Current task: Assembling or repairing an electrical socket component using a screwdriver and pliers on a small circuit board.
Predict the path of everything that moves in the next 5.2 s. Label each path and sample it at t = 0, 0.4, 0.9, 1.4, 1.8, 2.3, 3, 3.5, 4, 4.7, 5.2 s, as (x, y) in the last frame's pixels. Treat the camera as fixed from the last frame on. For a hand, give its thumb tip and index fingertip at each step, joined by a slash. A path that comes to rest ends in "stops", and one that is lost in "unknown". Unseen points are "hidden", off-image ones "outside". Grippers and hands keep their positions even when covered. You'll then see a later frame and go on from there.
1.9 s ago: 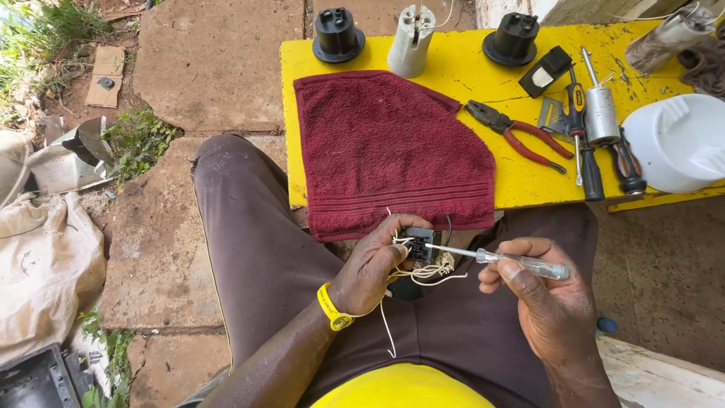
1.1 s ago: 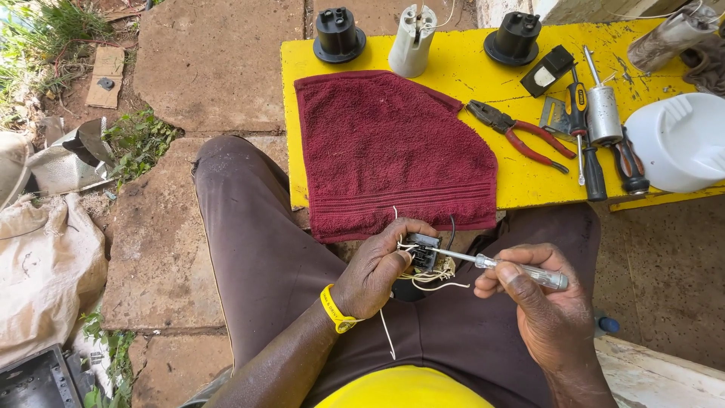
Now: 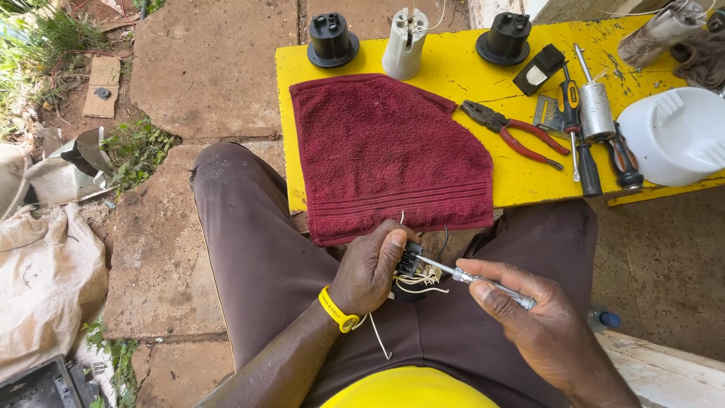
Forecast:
clear-handled tester screwdriver: (473, 280) (471, 285) (460, 287) (454, 284) (450, 286) (446, 277) (443, 275) (441, 279) (453, 295) stops
left hand: (401, 236)/(415, 245) (407, 238)/(411, 251) (410, 236)/(409, 253) (407, 232)/(407, 250) (405, 230)/(404, 253) (401, 224)/(405, 245) (399, 225)/(401, 245) (402, 232)/(400, 252) (406, 231)/(420, 255) (391, 220)/(417, 257) (391, 223)/(418, 255)
right hand: (482, 291)/(460, 271) (491, 276)/(456, 296) (481, 282)/(449, 302) (473, 285)/(445, 300) (465, 291)/(439, 303) (456, 286)/(437, 296) (448, 289)/(445, 282) (446, 293)/(456, 284) (467, 310)/(447, 297) (468, 323)/(457, 284) (468, 307)/(455, 298)

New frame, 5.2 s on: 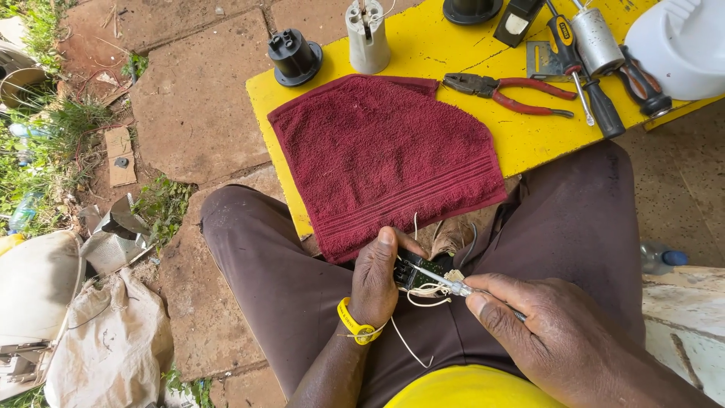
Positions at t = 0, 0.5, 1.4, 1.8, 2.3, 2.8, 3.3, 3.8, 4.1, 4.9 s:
clear-handled tester screwdriver: (463, 290) (460, 289) (459, 291) (458, 297) (456, 315) (456, 324) (446, 320) (438, 306) (435, 304) (428, 297)
small circuit board with black terminal block: (413, 270) (410, 268) (410, 269) (405, 273) (395, 287) (390, 292) (385, 287) stops
bundle of white wires with connector: (431, 290) (427, 287) (426, 289) (422, 291) (416, 309) (407, 325) (400, 321) (395, 312) stops
left hand: (382, 233)/(420, 257) (384, 236)/(418, 256) (391, 237)/(415, 258) (386, 240)/(411, 264) (354, 254)/(407, 270) (368, 256)/(405, 277) (370, 246)/(400, 281) (367, 239)/(392, 273) (369, 243)/(392, 275) (363, 241)/(393, 271)
right hand: (480, 305)/(467, 294) (486, 294)/(452, 303) (477, 293)/(456, 315) (478, 289)/(454, 317) (478, 315)/(452, 341) (474, 323)/(462, 360) (455, 330)/(451, 358) (444, 318)/(443, 339) (439, 318)/(440, 333) (438, 314)/(445, 289)

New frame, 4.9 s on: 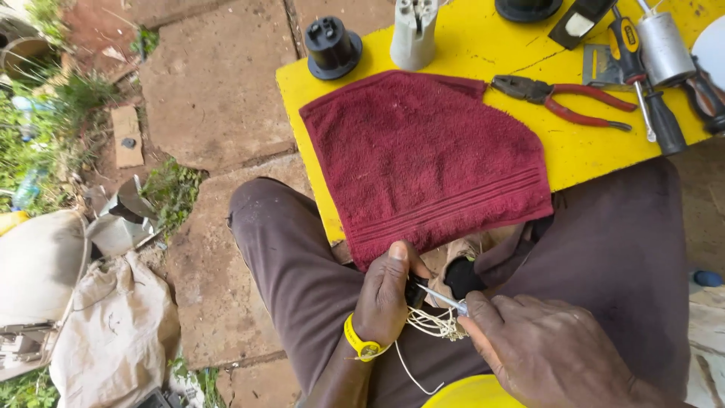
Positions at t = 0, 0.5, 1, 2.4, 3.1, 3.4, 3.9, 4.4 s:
clear-handled tester screwdriver: (462, 307) (466, 296) (468, 301) (456, 294) (467, 291) (471, 291) (476, 287) (470, 287)
small circuit board with black terminal block: (416, 291) (422, 287) (426, 291) (423, 291) (426, 284) (426, 287) (421, 277) (421, 282)
bundle of white wires with connector: (434, 324) (446, 325) (446, 326) (440, 323) (447, 322) (446, 320) (442, 307) (447, 316)
left hand: (396, 247)/(426, 278) (397, 248)/(429, 271) (404, 248)/(432, 276) (411, 246)/(432, 280) (404, 240)/(435, 267) (412, 248)/(433, 275) (394, 235)/(427, 262) (396, 246)/(427, 266)
right hand: (473, 325)/(482, 300) (484, 299)/(465, 324) (473, 315)/(487, 299) (488, 303)/(475, 276) (478, 294)/(469, 319) (474, 300)/(489, 315) (489, 310)/(453, 273) (481, 300)/(482, 320)

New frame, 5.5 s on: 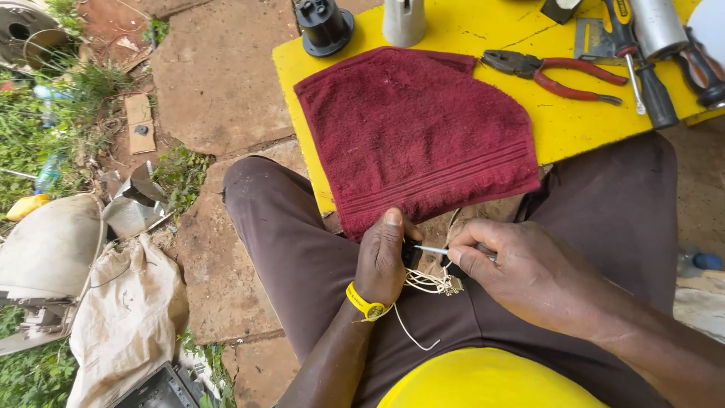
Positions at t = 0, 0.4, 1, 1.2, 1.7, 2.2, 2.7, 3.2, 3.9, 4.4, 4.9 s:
clear-handled tester screwdriver: (447, 252) (454, 261) (454, 258) (449, 257) (448, 256) (449, 254) (458, 257) (454, 243) (461, 254) (490, 233) (516, 199)
small circuit board with black terminal block: (411, 253) (411, 254) (413, 255) (412, 256) (406, 251) (405, 254) (405, 244) (422, 262) (441, 266) (467, 254) (482, 215)
bundle of white wires with connector: (432, 283) (428, 285) (430, 283) (430, 286) (426, 283) (427, 284) (423, 270) (430, 298) (448, 304) (432, 282) (415, 262)
left hand: (390, 215)/(414, 236) (395, 214)/(417, 245) (398, 213)/(419, 241) (398, 217)/(418, 246) (385, 212)/(413, 239) (379, 216)/(412, 239) (383, 212)/(407, 232) (404, 223)/(429, 239) (420, 269)/(426, 249) (396, 252)/(399, 248) (365, 231)/(365, 222)
right hand: (461, 258)/(460, 258) (457, 275)/(458, 253) (465, 253)/(460, 281) (463, 262)/(470, 275) (462, 260)/(442, 255) (449, 265)/(476, 266) (471, 267)/(485, 274) (435, 289)/(439, 257) (445, 296)/(440, 249) (479, 259)/(465, 229) (499, 237)/(490, 194)

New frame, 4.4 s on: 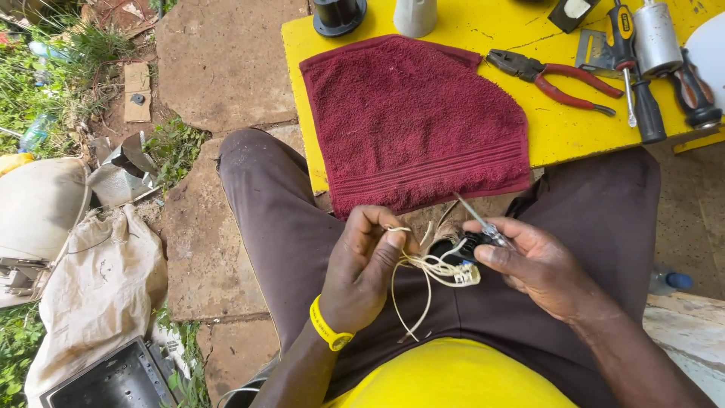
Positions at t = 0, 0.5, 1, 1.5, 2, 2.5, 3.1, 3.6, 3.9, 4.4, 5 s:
clear-handled tester screwdriver: (492, 230) (521, 200) (570, 174) (572, 180) (532, 195) (496, 221) (480, 217) (489, 224) (492, 228) (477, 238) (472, 235)
small circuit board with black terminal block: (467, 249) (486, 213) (521, 185) (519, 194) (496, 208) (466, 231) (453, 237) (452, 230) (451, 243) (449, 247) (456, 250)
bundle of white wires with connector: (432, 269) (415, 248) (401, 222) (399, 134) (373, 123) stops
left hand: (399, 234)/(403, 232) (371, 212)/(372, 204) (360, 192)/(359, 187) (388, 125)/(386, 120) (432, 206)/(429, 166) (440, 236)/(450, 229) (426, 235)/(433, 237) (417, 237)/(419, 196) (446, 271)/(448, 215) (442, 255)/(444, 217) (447, 250)/(448, 222)
right hand: (478, 254)/(467, 225) (500, 235)/(496, 194) (552, 179)/(543, 161) (545, 193)/(542, 172) (490, 216)/(498, 182) (466, 253)/(468, 210) (459, 247)/(456, 210) (479, 244)/(462, 229) (482, 251)/(463, 237) (478, 254)/(454, 235) (479, 254)/(463, 244)

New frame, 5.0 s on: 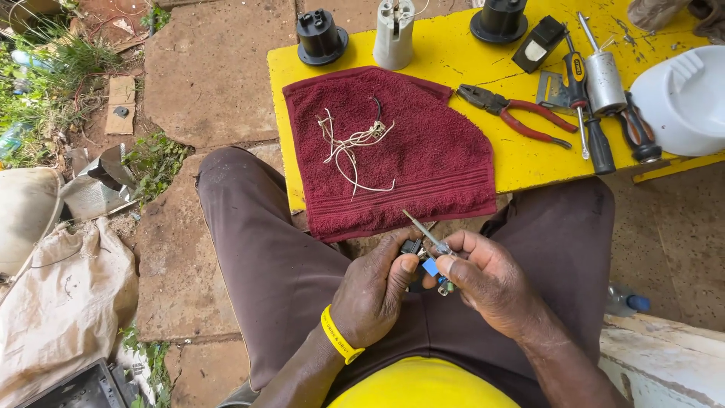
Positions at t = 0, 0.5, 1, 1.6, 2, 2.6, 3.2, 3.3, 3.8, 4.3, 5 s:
clear-handled tester screwdriver: (443, 247) (431, 248) (456, 244) (454, 263) (449, 265) (429, 277) (431, 301) (415, 312) (440, 295) (437, 292) (434, 298)
small circuit board with black terminal block: (427, 262) (424, 268) (411, 263) (417, 271) (416, 269) (401, 275) (405, 255) (402, 263) (381, 274) (379, 270) (385, 261)
left hand: (416, 261)/(419, 234) (387, 239)/(415, 248) (380, 228)/(400, 268) (396, 239)/(414, 246) (393, 234)/(404, 249) (370, 232)/(380, 249) (369, 239)/(406, 225) (380, 237)/(418, 228) (364, 228)/(397, 237) (348, 224)/(399, 242) (352, 229)/(391, 240)
right hand: (449, 265)/(435, 256) (438, 248)/(432, 259) (432, 296)/(422, 237) (410, 302)/(421, 252) (411, 299)/(421, 251) (399, 307)/(410, 257) (422, 283)/(413, 266) (420, 299)/(395, 278) (440, 312)/(433, 281) (452, 319)/(441, 274) (448, 323)/(443, 289)

